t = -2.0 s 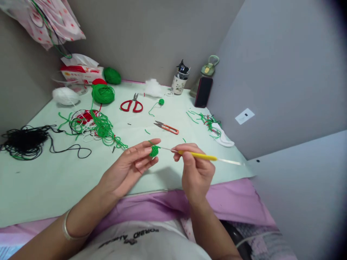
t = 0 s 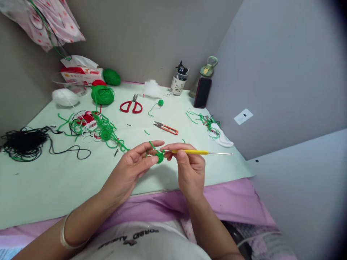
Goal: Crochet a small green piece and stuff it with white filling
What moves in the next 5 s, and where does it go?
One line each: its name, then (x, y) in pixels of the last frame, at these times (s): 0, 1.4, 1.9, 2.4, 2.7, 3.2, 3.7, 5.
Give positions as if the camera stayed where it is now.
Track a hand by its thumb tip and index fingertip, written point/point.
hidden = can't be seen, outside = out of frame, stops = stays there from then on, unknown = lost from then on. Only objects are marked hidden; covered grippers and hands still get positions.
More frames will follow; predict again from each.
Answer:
yellow-handled crochet hook: (190, 152) (181, 180) (198, 158) (181, 173) (196, 154) (194, 151) (174, 190) (183, 176)
loose tangle of green yarn: (106, 130) (109, 132) (110, 133) (109, 132) (112, 133) (112, 133) (113, 136) (118, 139)
left hand: (163, 154)/(164, 143) (162, 156)/(161, 139) (157, 150)/(156, 134) (163, 152)/(161, 137) (160, 149)/(160, 138) (160, 154)/(162, 142) (162, 153)/(164, 141) (163, 151)/(164, 139)
right hand: (179, 149)/(168, 149) (165, 164)/(156, 160) (180, 154)/(173, 154) (163, 160)/(156, 154) (179, 150)/(172, 150) (180, 150)/(171, 152) (164, 166)/(154, 161) (169, 159)/(162, 153)

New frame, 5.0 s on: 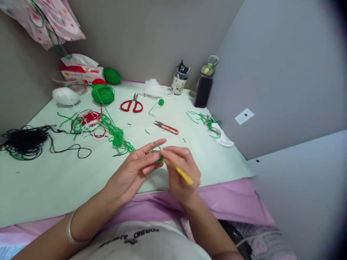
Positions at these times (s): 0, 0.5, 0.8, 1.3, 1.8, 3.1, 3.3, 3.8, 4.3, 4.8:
yellow-handled crochet hook: (183, 175) (197, 152) (188, 153) (191, 155) (195, 148) (193, 169) (187, 187) (185, 178) (190, 155) (192, 151)
small green crochet piece: (160, 159) (157, 153) (161, 156) (164, 158) (161, 156) (157, 152) (158, 152) (158, 160) (161, 157) (158, 157)
left hand: (163, 150)/(165, 138) (161, 149)/(163, 136) (167, 153)/(165, 136) (168, 156)/(166, 140) (162, 155)/(164, 143) (160, 153)/(160, 146) (160, 152)/(159, 141) (162, 153)/(164, 140) (164, 155)/(165, 139) (166, 157)/(163, 136)
right hand: (170, 158)/(162, 152) (182, 149)/(174, 149) (172, 150)/(165, 149) (173, 150)/(167, 149) (184, 147)/(176, 150) (174, 160)/(165, 159) (166, 168)/(158, 163) (168, 164)/(159, 158) (173, 152)/(166, 151) (179, 150)/(172, 152)

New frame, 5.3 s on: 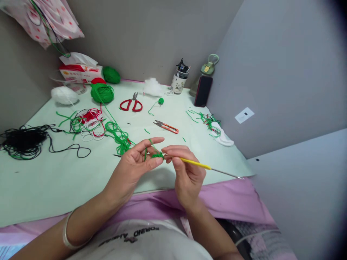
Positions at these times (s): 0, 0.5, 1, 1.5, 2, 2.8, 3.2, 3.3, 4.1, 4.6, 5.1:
yellow-handled crochet hook: (193, 162) (196, 151) (197, 160) (200, 155) (197, 150) (192, 152) (200, 152) (201, 159) (201, 159) (202, 161) (204, 163)
left hand: (166, 156)/(163, 138) (163, 152)/(162, 138) (160, 156)/(160, 140) (162, 152)/(162, 137) (164, 158)/(167, 141) (165, 155)/(166, 144) (163, 153)/(163, 144) (164, 153)/(163, 145) (162, 154)/(160, 154) (163, 157)/(160, 134) (164, 160)/(155, 128)
right hand: (175, 156)/(168, 154) (183, 149)/(176, 151) (178, 157)/(168, 157) (184, 152)/(175, 153) (186, 148)/(177, 151) (177, 150)/(169, 149) (186, 149)/(178, 149) (186, 152)/(178, 150) (183, 155)/(174, 156) (182, 158)/(173, 159) (183, 159)/(174, 160)

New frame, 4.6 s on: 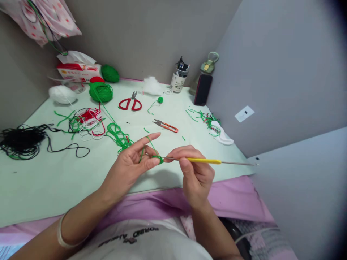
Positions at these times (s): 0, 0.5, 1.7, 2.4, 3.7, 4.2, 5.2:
yellow-handled crochet hook: (201, 160) (204, 163) (198, 157) (195, 149) (190, 158) (192, 147) (188, 152)
left hand: (162, 156)/(159, 133) (163, 159)/(154, 127) (164, 156)/(160, 134) (163, 155)/(158, 133) (164, 153)/(158, 132) (165, 159)/(165, 138) (162, 154)/(159, 132)
right hand: (181, 157)/(172, 158) (183, 159)/(173, 159) (183, 153)/(174, 151) (185, 148)/(176, 152) (173, 154)/(167, 153) (183, 146)/(175, 150) (174, 149)/(166, 149)

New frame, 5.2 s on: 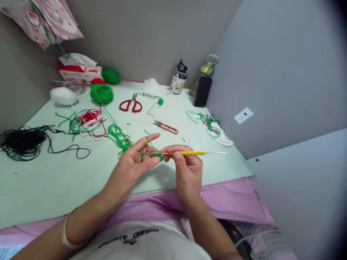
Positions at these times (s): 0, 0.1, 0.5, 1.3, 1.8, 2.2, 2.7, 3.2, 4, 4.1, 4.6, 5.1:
yellow-handled crochet hook: (188, 153) (189, 153) (190, 152) (193, 172) (188, 157) (199, 153) (193, 149) (195, 157) (172, 181) (185, 174) (190, 149) (198, 165)
left hand: (162, 155)/(159, 133) (163, 156)/(157, 131) (162, 153)/(158, 132) (161, 155)/(157, 136) (164, 153)/(163, 137) (160, 148)/(162, 139) (160, 153)/(163, 141) (159, 155)/(160, 142) (162, 150)/(161, 138) (160, 149)/(164, 142) (162, 155)/(164, 144) (161, 157)/(161, 141)
right hand: (174, 151)/(166, 150) (175, 150)/(167, 151) (177, 150)/(169, 151) (170, 164)/(163, 157) (172, 152)/(164, 151) (180, 151)/(173, 149) (182, 147)/(173, 149) (177, 154)/(167, 153) (161, 162)/(153, 156) (168, 161)/(160, 155) (179, 147)/(170, 150) (178, 162)/(168, 157)

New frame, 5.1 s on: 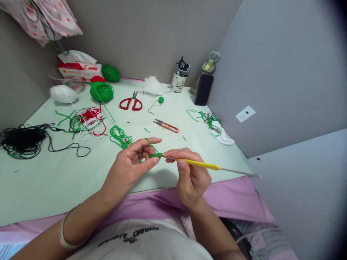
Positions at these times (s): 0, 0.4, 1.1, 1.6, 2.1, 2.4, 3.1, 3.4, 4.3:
yellow-handled crochet hook: (199, 164) (187, 176) (192, 156) (187, 156) (196, 156) (176, 185) (192, 162) (190, 149) (187, 157)
loose tangle of green yarn: (121, 139) (121, 139) (124, 143) (124, 144) (124, 143) (124, 145) (127, 147) stops
left hand: (161, 155)/(161, 140) (160, 154)/(161, 140) (164, 153)/(163, 138) (163, 154)/(165, 141) (160, 155)/(162, 143) (162, 153)/(163, 140) (158, 149)/(162, 140) (161, 154)/(164, 143) (165, 154)/(164, 138)
right hand: (178, 161)/(168, 156) (168, 165)/(159, 158) (172, 153)/(164, 151) (174, 152)/(165, 152) (178, 153)/(168, 152) (166, 164)/(155, 158) (173, 155)/(165, 151) (175, 147)/(167, 148) (171, 153)/(163, 151)

